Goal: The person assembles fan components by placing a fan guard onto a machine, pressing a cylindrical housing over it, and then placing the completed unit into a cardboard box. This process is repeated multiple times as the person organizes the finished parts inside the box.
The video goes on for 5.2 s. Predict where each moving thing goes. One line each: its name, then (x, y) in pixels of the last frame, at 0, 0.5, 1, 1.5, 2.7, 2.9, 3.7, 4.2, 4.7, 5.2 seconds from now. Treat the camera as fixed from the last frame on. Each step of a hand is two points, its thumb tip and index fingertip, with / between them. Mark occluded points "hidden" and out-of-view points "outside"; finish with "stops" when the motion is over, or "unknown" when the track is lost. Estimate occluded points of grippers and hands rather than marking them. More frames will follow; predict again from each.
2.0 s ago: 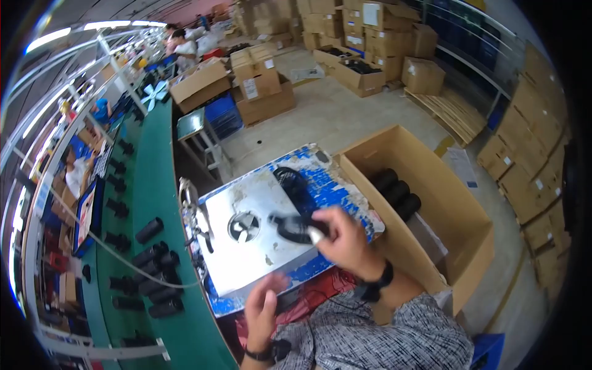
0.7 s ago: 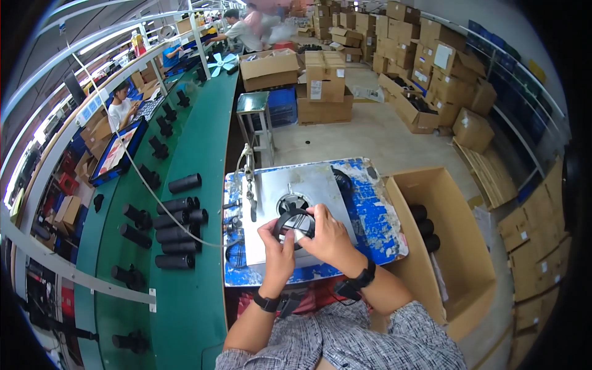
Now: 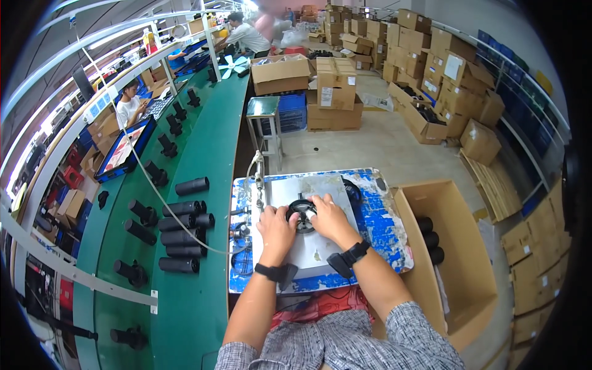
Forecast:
black cylindrical housing: (140, 231) (140, 231) (140, 231) (140, 231) (131, 217) (119, 222) (318, 196) (303, 201) (303, 202) (296, 204)
left hand: (294, 217)/(285, 211) (220, 209)/(227, 212) (235, 209)/(238, 208) (296, 237)/(299, 224) (135, 210)/(127, 202) (126, 215)/(114, 206) (275, 295)/(259, 273) (250, 288)/(238, 271) (231, 228)/(230, 215) (233, 209)/(229, 204)
right hand: (309, 218)/(317, 198) (293, 229)/(306, 196) (307, 225)/(315, 197) (303, 213)/(309, 203) (300, 244)/(308, 235) (304, 243)/(310, 233) (311, 209)/(319, 191) (297, 216)/(312, 193) (298, 217)/(311, 194) (292, 220)/(306, 197)

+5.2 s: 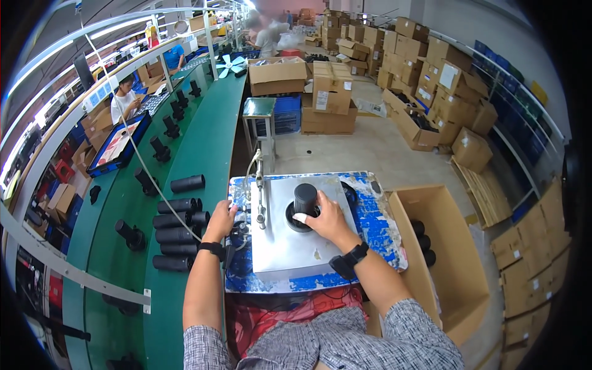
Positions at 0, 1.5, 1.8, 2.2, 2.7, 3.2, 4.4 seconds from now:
black ring-shaped fan guard: (302, 216) (160, 267) (127, 275) (139, 258) (142, 237) stops
black cylindrical housing: (304, 201) (154, 281) (118, 263) (129, 251) (131, 228) stops
black ring-shaped fan guard: hidden hidden hidden (359, 187) (358, 188) (392, 210) (303, 274)
left hand: (234, 207)/(230, 201) (168, 295)/(144, 289) (108, 243)/(97, 233) (122, 244)/(110, 232) (244, 273)/(229, 261) (321, 281)/(315, 266) (298, 278)/(291, 266)
right hand: (298, 217)/(312, 195) (230, 320)/(221, 310) (293, 302)/(291, 293) (375, 262)/(378, 254) (362, 192)/(366, 191) (384, 199)/(378, 197) (319, 265)/(313, 259)

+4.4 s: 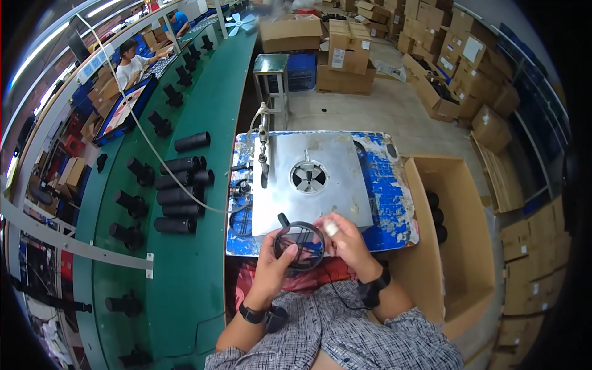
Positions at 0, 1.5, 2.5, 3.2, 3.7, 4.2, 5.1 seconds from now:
black ring-shaped fan guard: (299, 245) (307, 176) (308, 169) (306, 173) stops
black cylindrical housing: hidden hidden hidden hidden outside outside (289, 248)
left hand: (295, 248)/(289, 232) (303, 178)/(295, 162) (216, 159)/(223, 164) (304, 197)/(307, 184) (305, 205)/(306, 193) (166, 286)/(163, 275) (256, 260)/(270, 248)
right hand: (320, 234)/(314, 226) (315, 181)/(327, 161) (301, 187)/(319, 152) (311, 170)/(315, 154) (319, 171)/(320, 163) (339, 220)/(339, 213) (285, 260)/(274, 233)

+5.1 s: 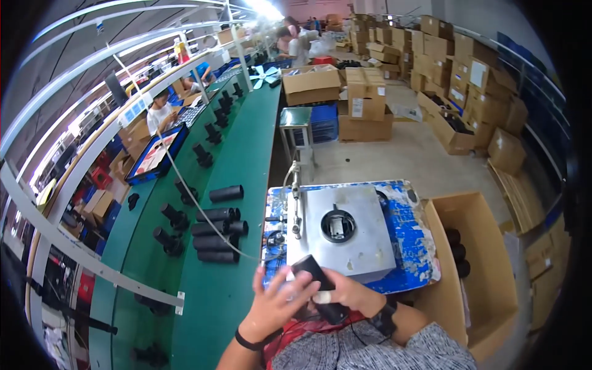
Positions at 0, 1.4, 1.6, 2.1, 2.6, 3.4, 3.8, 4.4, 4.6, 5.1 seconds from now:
black ring-shaped fan guard: (338, 226) (338, 226) (338, 226) (338, 226) (270, 319) (175, 252) (177, 237) stops
black cylindrical housing: (319, 289) (333, 211) (334, 211) (335, 210) (252, 321) (163, 244) (167, 229) stops
black ring-shaped fan guard: hidden hidden hidden hidden hidden (382, 188) (391, 193) (430, 205) (398, 240) (337, 270)
left hand: (292, 295)/(305, 284) (271, 222)/(269, 215) (272, 218)/(268, 211) (264, 241)/(260, 228) (258, 322)/(233, 308) (162, 240)/(150, 230) (274, 287)/(261, 275) (345, 278)/(343, 263) (365, 257)/(361, 239) (334, 276)/(329, 262)
right hand: (317, 294)/(307, 274) (327, 225)/(342, 205) (327, 225)/(342, 205) (331, 222)/(344, 203) (260, 324)/(247, 302) (388, 274)/(389, 268) (386, 209)/(385, 200) (422, 220)/(423, 211) (397, 249)/(395, 237) (347, 271)/(345, 254)

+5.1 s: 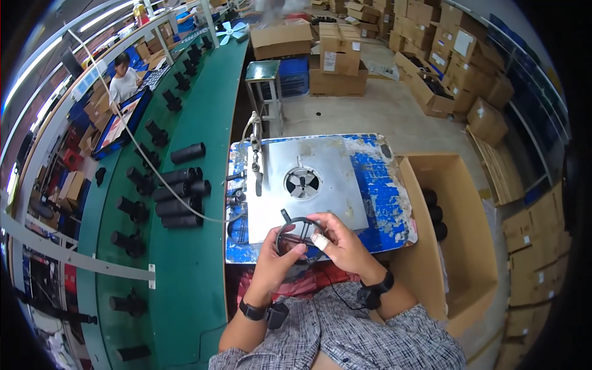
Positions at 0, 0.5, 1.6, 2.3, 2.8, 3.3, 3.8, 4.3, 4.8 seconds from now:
black ring-shaped fan guard: (301, 239) (304, 212) (299, 174) (302, 178) (294, 184) stops
black cylindrical housing: (133, 353) (133, 353) (133, 353) (133, 353) (133, 353) (133, 353) (122, 323) (301, 192) (300, 160)
left hand: (299, 244)/(294, 226) (297, 214)/(284, 202) (212, 175)/(214, 176) (284, 198)/(289, 185) (295, 205)/(297, 195) (133, 311)/(131, 309) (119, 318)/(105, 315) (279, 242)/(263, 222) (273, 228)/(272, 219)
right hand: (314, 238)/(311, 217) (310, 219)/(322, 195) (300, 192)/(310, 158) (309, 179)/(310, 156) (309, 176)/(307, 167) (339, 223)/(339, 218) (321, 254)/(322, 250) (287, 216)/(296, 182) (292, 178)/(310, 155)

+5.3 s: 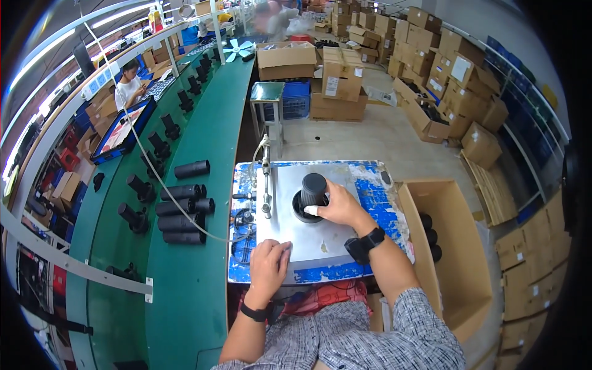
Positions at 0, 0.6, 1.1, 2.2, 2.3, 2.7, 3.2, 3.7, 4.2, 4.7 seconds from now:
black ring-shaped fan guard: (309, 206) (309, 206) (309, 206) (154, 328) (125, 319) (128, 312) hidden hidden hidden hidden
black cylindrical housing: (314, 191) (314, 189) (318, 195) (141, 330) (114, 317) (117, 308) hidden hidden hidden hidden
left hand: (287, 252)/(288, 245) (277, 244)/(278, 239) (246, 199)/(242, 194) (152, 326)/(128, 321) (121, 314)/(103, 312) (106, 310)/(94, 313) (391, 243)/(395, 233) (411, 227)/(405, 222) (411, 221)/(407, 220) (409, 224)/(401, 224)
right hand: (310, 209)/(315, 186) (309, 205)/(319, 182) (312, 211)/(325, 189) (237, 336)/(224, 316) (259, 324)/(249, 306) (362, 290)/(359, 279) (456, 238)/(455, 233) (427, 251)/(432, 241) (409, 259)/(411, 245) (410, 261)/(414, 250)

